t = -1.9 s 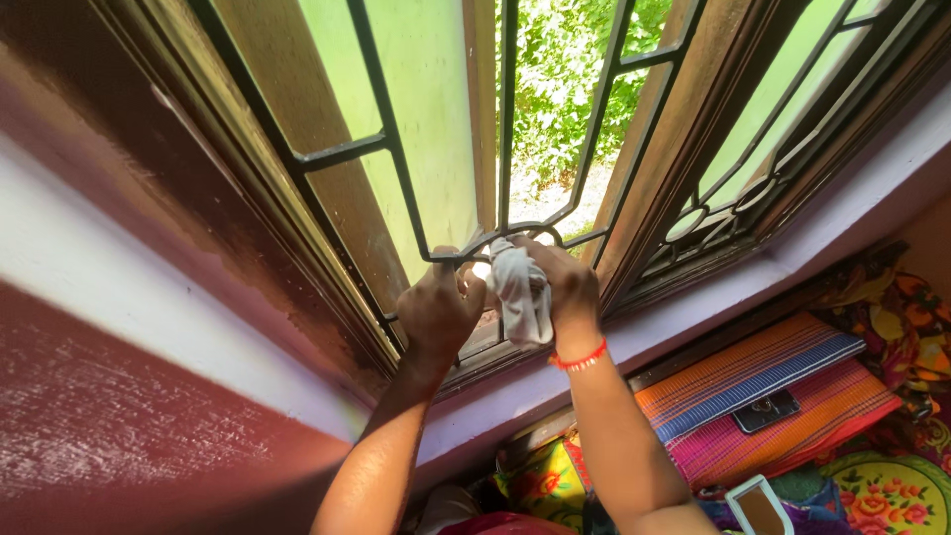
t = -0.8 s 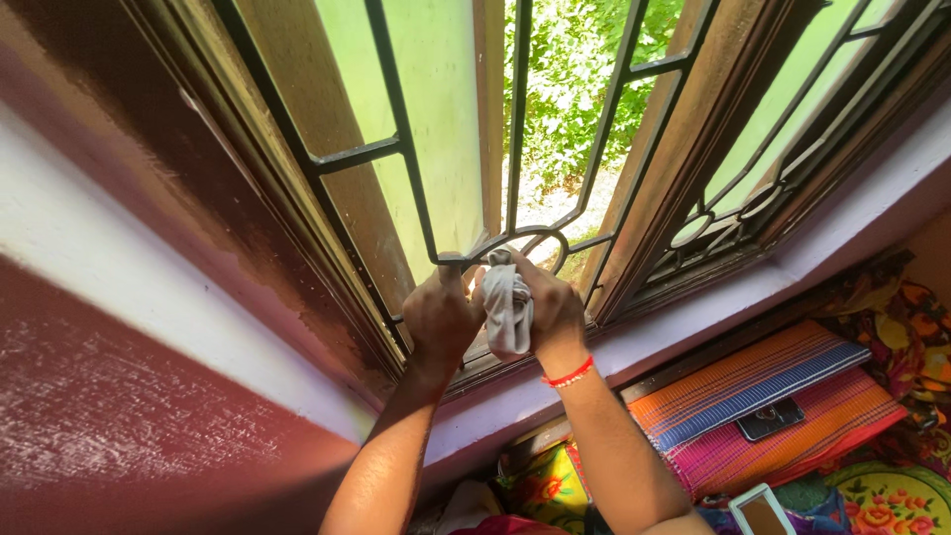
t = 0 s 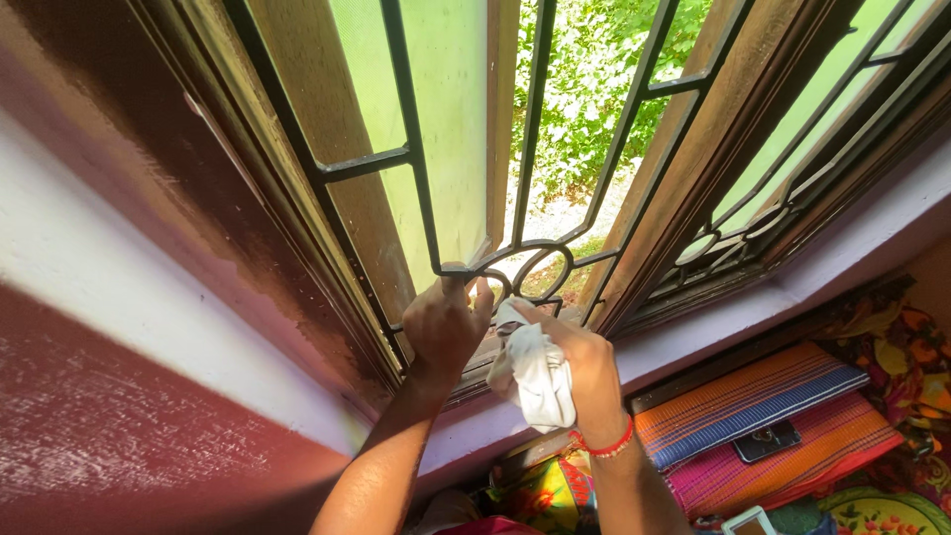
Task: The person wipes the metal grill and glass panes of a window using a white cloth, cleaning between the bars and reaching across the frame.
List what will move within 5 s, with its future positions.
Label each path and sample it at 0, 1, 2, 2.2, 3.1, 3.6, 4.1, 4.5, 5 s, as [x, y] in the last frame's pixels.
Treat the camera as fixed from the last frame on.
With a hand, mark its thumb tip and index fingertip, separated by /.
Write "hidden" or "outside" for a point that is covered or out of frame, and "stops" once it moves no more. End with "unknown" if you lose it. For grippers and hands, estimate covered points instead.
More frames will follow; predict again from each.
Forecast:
white cloth: [535, 372] [511, 316] [531, 394] [535, 408] [523, 368] [539, 350] [549, 289] [539, 297] [547, 313]
left hand: [483, 279]/[461, 269] [483, 283]/[462, 266] [486, 295]/[467, 276] [496, 300]/[471, 275] [453, 351]/[452, 332] [530, 369]/[524, 332] [519, 307]/[513, 274] [516, 297]/[518, 262] [535, 297]/[515, 281]
right hand: [519, 341]/[522, 298] [506, 309]/[514, 258] [522, 378]/[520, 333] [532, 398]/[544, 350] [608, 353]/[622, 334] [538, 374]/[546, 337] [531, 326]/[546, 291] [534, 325]/[540, 291] [549, 341]/[552, 304]

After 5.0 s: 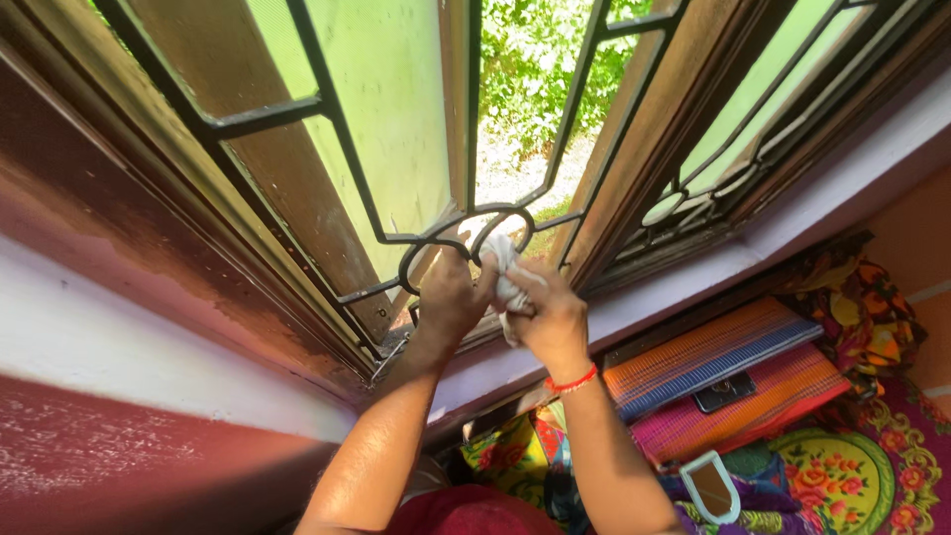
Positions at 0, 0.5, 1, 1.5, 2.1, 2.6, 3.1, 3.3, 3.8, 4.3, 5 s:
white cloth: [507, 278] [504, 281] [518, 301] [502, 286] [500, 314] [567, 231] [546, 240] [488, 256] [476, 261] [492, 303] [475, 275]
left hand: [494, 260]/[474, 244] [487, 260]/[471, 230] [492, 258]/[474, 230] [496, 259]/[465, 232] [501, 265]/[468, 230] [497, 263]/[468, 223] [499, 277]/[478, 245] [506, 288]/[496, 256] [504, 298]/[499, 275] [464, 238]/[470, 211] [463, 262]/[474, 234]
right hand: [508, 306]/[511, 268] [492, 301]/[507, 258] [483, 296]/[499, 253] [481, 302]/[497, 255] [491, 311]/[511, 261] [533, 250]/[521, 223] [537, 250]/[548, 231] [492, 281]/[488, 261] [483, 293]/[483, 267] [496, 254]/[467, 244] [484, 274]/[476, 232]

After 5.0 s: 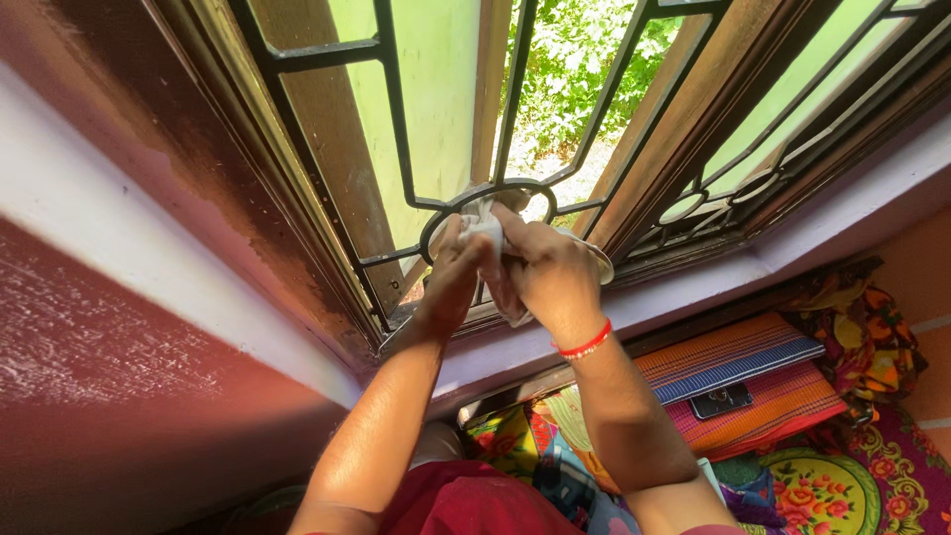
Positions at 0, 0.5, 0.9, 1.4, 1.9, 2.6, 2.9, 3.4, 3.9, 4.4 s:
white cloth: [493, 250] [509, 254] [521, 203] [483, 216] [465, 211] [452, 211] [457, 214] [460, 216] [453, 214] [445, 210]
left hand: [483, 235]/[494, 210] [498, 248]/[502, 215] [476, 244]/[484, 191] [440, 238]/[469, 182] [437, 244]/[478, 207] [460, 247]/[476, 218] [444, 247]/[456, 201] [460, 246]/[478, 219] [435, 235]/[460, 202] [460, 240]/[470, 204]
right hand: [502, 248]/[498, 206] [548, 267]/[538, 254] [497, 240]/[515, 215] [477, 242]/[486, 212] [464, 228]/[479, 217] [464, 219]/[471, 207] [470, 215]/[477, 213] [467, 213]/[462, 203] [452, 215]/[456, 212] [450, 220]/[458, 224]

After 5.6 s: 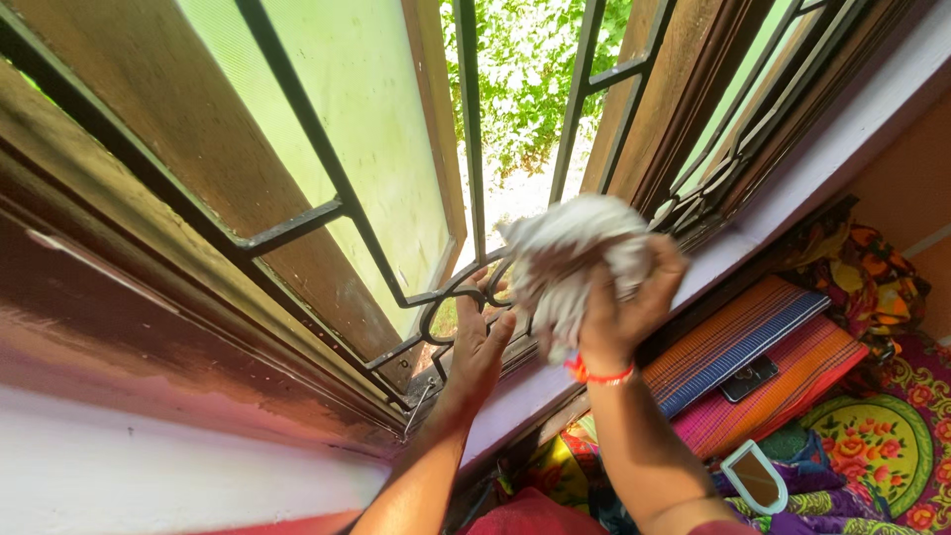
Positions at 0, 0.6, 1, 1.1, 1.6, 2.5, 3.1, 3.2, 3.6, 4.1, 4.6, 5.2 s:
white cloth: [572, 260] [546, 194] [547, 196] [556, 164] [503, 237] [463, 201] [469, 208] [463, 211] [477, 170] [479, 199] [482, 220] [474, 200]
left hand: [514, 314]/[491, 268] [517, 320]/[483, 267] [521, 325]/[484, 267] [520, 328]/[487, 270] [428, 314]/[484, 274] [441, 322]/[485, 271] [470, 313]/[415, 305] [440, 275]/[380, 280] [409, 236]/[406, 262] [419, 237]/[405, 262] stops
right hand: [604, 258]/[640, 240] [542, 214]/[560, 184] [547, 206]/[567, 175] [551, 180]/[582, 147] [454, 250]/[468, 217] [456, 186]/[477, 165] [452, 199]/[492, 178] [449, 204]/[489, 182] [459, 156]/[519, 115] [456, 187]/[501, 153] [453, 204]/[490, 172] [456, 187]/[474, 181]

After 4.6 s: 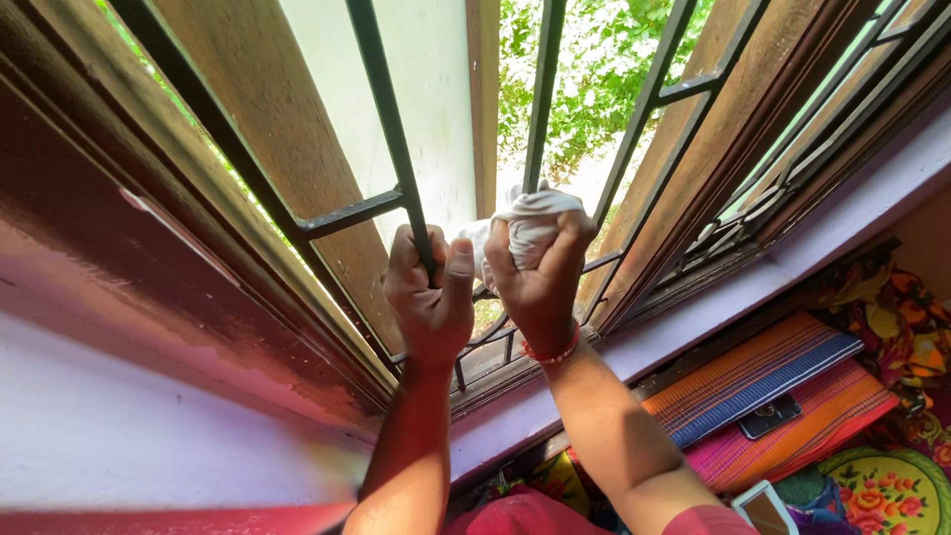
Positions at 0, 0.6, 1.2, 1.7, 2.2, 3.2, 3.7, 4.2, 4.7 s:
white cloth: [523, 229] [518, 208] [519, 184] [519, 199] [527, 225] [577, 255] [533, 195] [548, 167] [523, 202]
left hand: [459, 242]/[444, 258] [457, 242]/[445, 256] [456, 246]/[445, 257] [459, 244]/[447, 252] [456, 247]/[447, 259] [466, 249]/[445, 267] [479, 256]/[447, 264] [474, 257]/[447, 262] [471, 253]/[446, 263]
right hand: [496, 210]/[538, 182] [501, 193]/[522, 189] [514, 185]/[564, 127] [526, 203]/[584, 136] [533, 227]/[584, 172] [530, 306]/[580, 293] [511, 204]/[567, 178] [515, 186]/[592, 179] [507, 197]/[539, 192]

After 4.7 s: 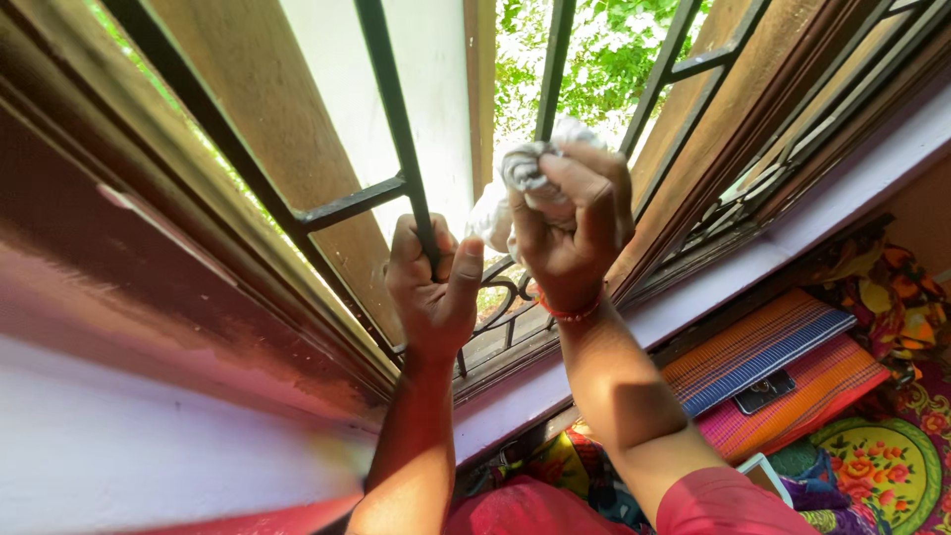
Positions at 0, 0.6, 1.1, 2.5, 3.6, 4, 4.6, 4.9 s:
white cloth: [529, 181] [532, 225] [531, 205] [541, 235] [529, 205] [533, 231] [515, 203] [520, 239]
right hand: [511, 176]/[546, 171] [510, 213]/[540, 221] [506, 197]/[550, 184] [513, 224]/[557, 198] [519, 198]/[576, 132] [514, 216]/[591, 185] [510, 203]/[524, 190] [504, 223]/[518, 208]

